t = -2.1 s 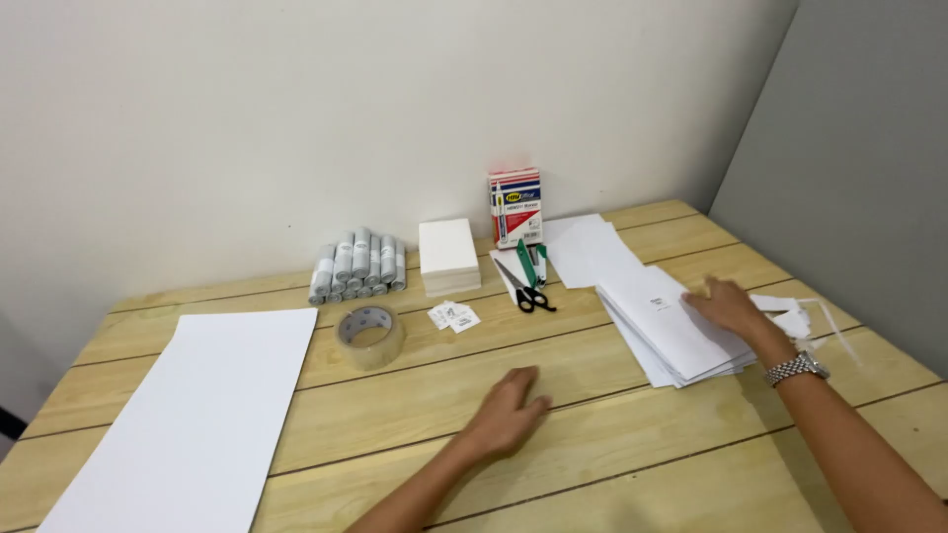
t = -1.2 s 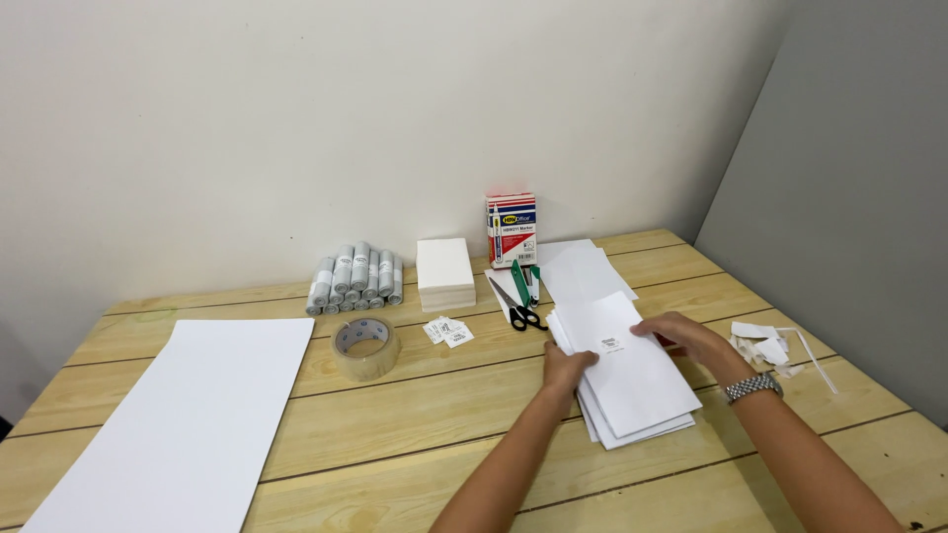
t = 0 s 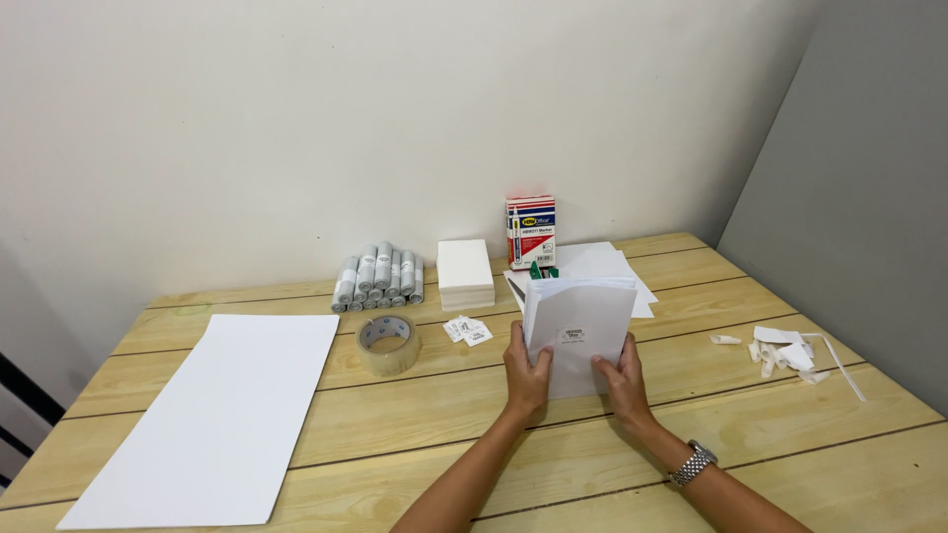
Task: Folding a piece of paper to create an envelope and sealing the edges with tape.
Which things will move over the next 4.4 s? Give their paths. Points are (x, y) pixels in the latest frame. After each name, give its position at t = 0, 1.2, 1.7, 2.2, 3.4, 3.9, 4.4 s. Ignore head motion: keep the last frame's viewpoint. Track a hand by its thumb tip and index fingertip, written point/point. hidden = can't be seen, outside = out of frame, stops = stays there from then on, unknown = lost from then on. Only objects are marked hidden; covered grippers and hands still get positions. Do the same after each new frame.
stack of white paper envelopes: (578, 336) (632, 259) (602, 281) (602, 277) hidden hidden (606, 273)
white sheet of paper: (219, 410) (219, 410) (219, 410) (219, 410) (297, 381) (287, 385) (291, 390)
left hand: (551, 350)/(540, 332) (616, 287)/(592, 260) (594, 307)/(572, 278) (596, 321)/(588, 282) (205, 439)/(113, 436) (169, 457)/(109, 443) (232, 506)/(222, 475)
right hand: (589, 364)/(602, 336) (663, 275)/(668, 264) (630, 291)/(638, 282) (630, 281)/(646, 270) (242, 506)/(248, 463) (232, 494)/(231, 484) (287, 462)/(287, 460)

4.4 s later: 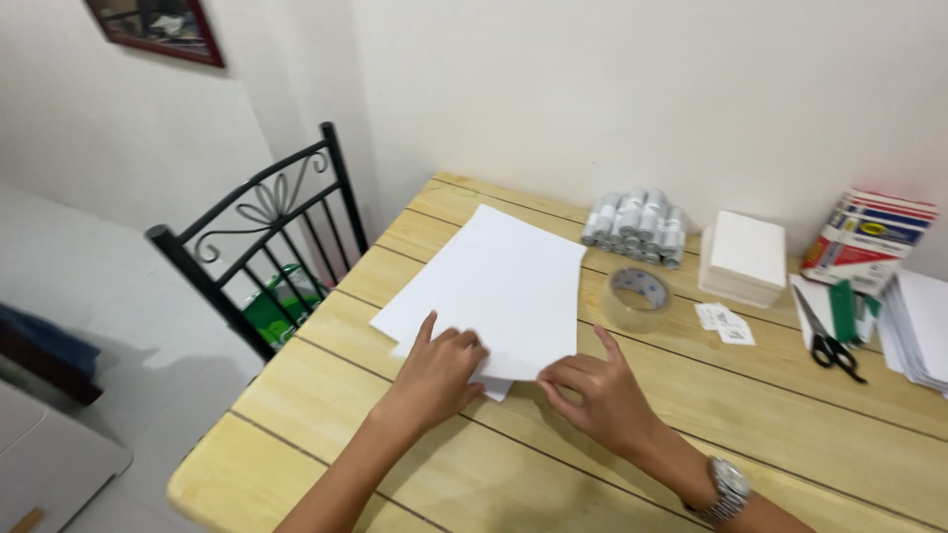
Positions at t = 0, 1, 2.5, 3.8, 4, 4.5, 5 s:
white sheet of paper: (504, 296) outside (893, 421) (922, 431) (902, 439) (854, 427) (846, 415)
left hand: (479, 392)/(479, 363) (780, 509)/(758, 439) (831, 331)/(813, 362) (860, 342)/(841, 377) (852, 346)/(847, 365) (815, 324)/(819, 343) (812, 324)/(817, 333)
right hand: (540, 387)/(541, 385) outside (899, 343)/(906, 351) (930, 363)/(918, 326) (921, 358)/(912, 326) (865, 337)/(871, 308) (873, 352)/(871, 313)

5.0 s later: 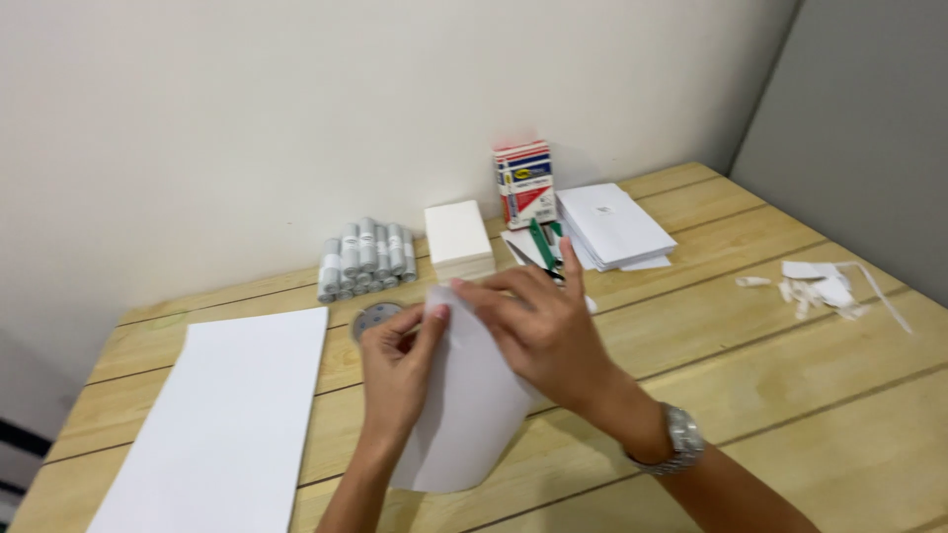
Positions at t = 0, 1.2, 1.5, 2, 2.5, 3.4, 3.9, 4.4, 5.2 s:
white sheet of paper: (462, 397) (492, 394) (494, 399) (498, 402) (487, 416) (486, 391) (505, 403) (512, 401) (542, 454)
left hand: (442, 309)/(459, 310) (464, 319)/(485, 342) (466, 324)/(489, 332) (469, 324)/(492, 332) (467, 324)/(472, 350) (399, 300)/(419, 309) (405, 301)/(418, 298) (407, 299)/(422, 304) (457, 386)/(459, 381)
right hand: (482, 313)/(457, 284) (509, 313)/(482, 294) (512, 316)/(482, 295) (513, 316)/(484, 297) (502, 330)/(471, 315) (564, 318)/(559, 297) (581, 275)/(580, 266) (583, 268)/(586, 267) (565, 365)/(559, 348)

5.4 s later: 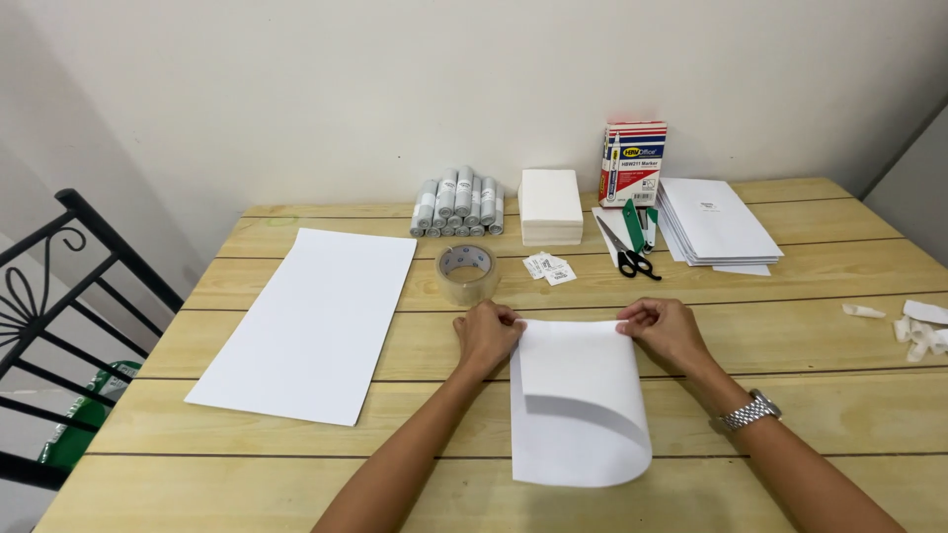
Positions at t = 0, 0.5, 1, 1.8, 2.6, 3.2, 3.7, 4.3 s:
left hand: (519, 325)/(520, 323) (520, 318)/(514, 300) (529, 328)/(531, 318) (539, 405)/(529, 323) (536, 417)/(525, 327) (529, 425)/(521, 348) (527, 447)/(523, 360) (530, 448)/(530, 366)
right hand: (621, 336)/(619, 319) (619, 321)/(622, 292) (620, 336)/(619, 300) (627, 413)/(620, 321) (614, 431)/(603, 365) (537, 379)/(532, 337) (538, 376)/(534, 334) (539, 372)/(535, 330)

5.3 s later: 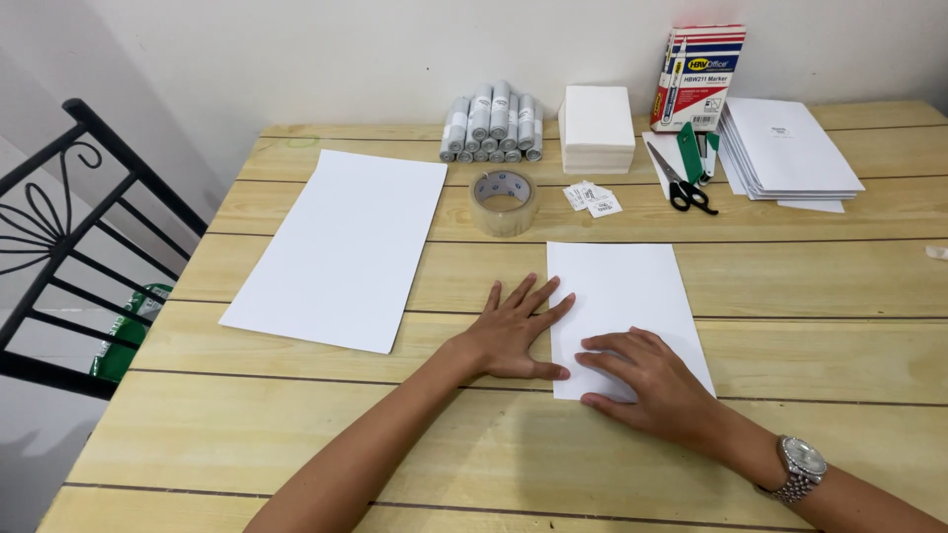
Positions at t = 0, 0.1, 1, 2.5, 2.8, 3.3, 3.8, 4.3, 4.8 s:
left hand: (570, 378)/(573, 295) (570, 382)/(574, 296) (564, 393)/(578, 307) (572, 404)/(582, 314) (576, 403)/(585, 313) unknown
right hand: (585, 400)/(578, 358) (585, 401)/(579, 360) (578, 394)/(587, 400) (674, 463)/(657, 376) (655, 417)/(630, 341) (680, 297)/(670, 253) (686, 326)/(669, 281) (740, 489)/(708, 420) (653, 304)/(650, 261)

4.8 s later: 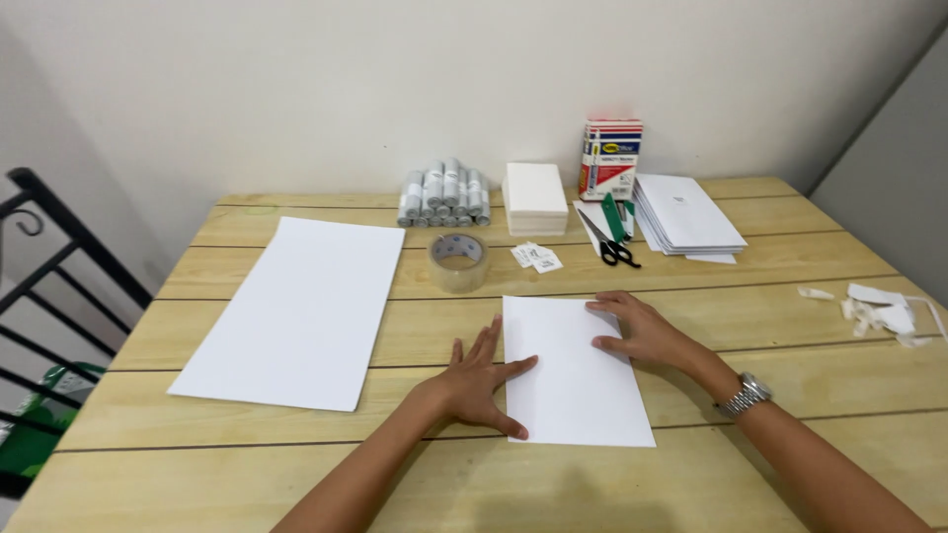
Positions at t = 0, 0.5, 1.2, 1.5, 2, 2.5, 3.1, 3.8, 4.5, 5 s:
white sheet of paper: (572, 369) (562, 386) (571, 379) (562, 365) stops
left hand: (526, 439)/(534, 358) (501, 364)/(478, 336) (523, 330)/(520, 323) (518, 314)/(518, 309) (528, 314)/(529, 309) (534, 317)/(540, 315) (530, 321)/(535, 315) (527, 321)/(533, 316) (528, 320)/(534, 316) (504, 319)/(519, 318)
right hand: (595, 343)/(588, 306) (617, 368)/(626, 339) (589, 363)/(576, 323) (566, 323)/(550, 286) (561, 321)/(545, 288) (564, 321)/(547, 302) (580, 320)/(558, 299) (606, 316)/(581, 291) (581, 336)/(553, 300) (575, 336)/(540, 300)

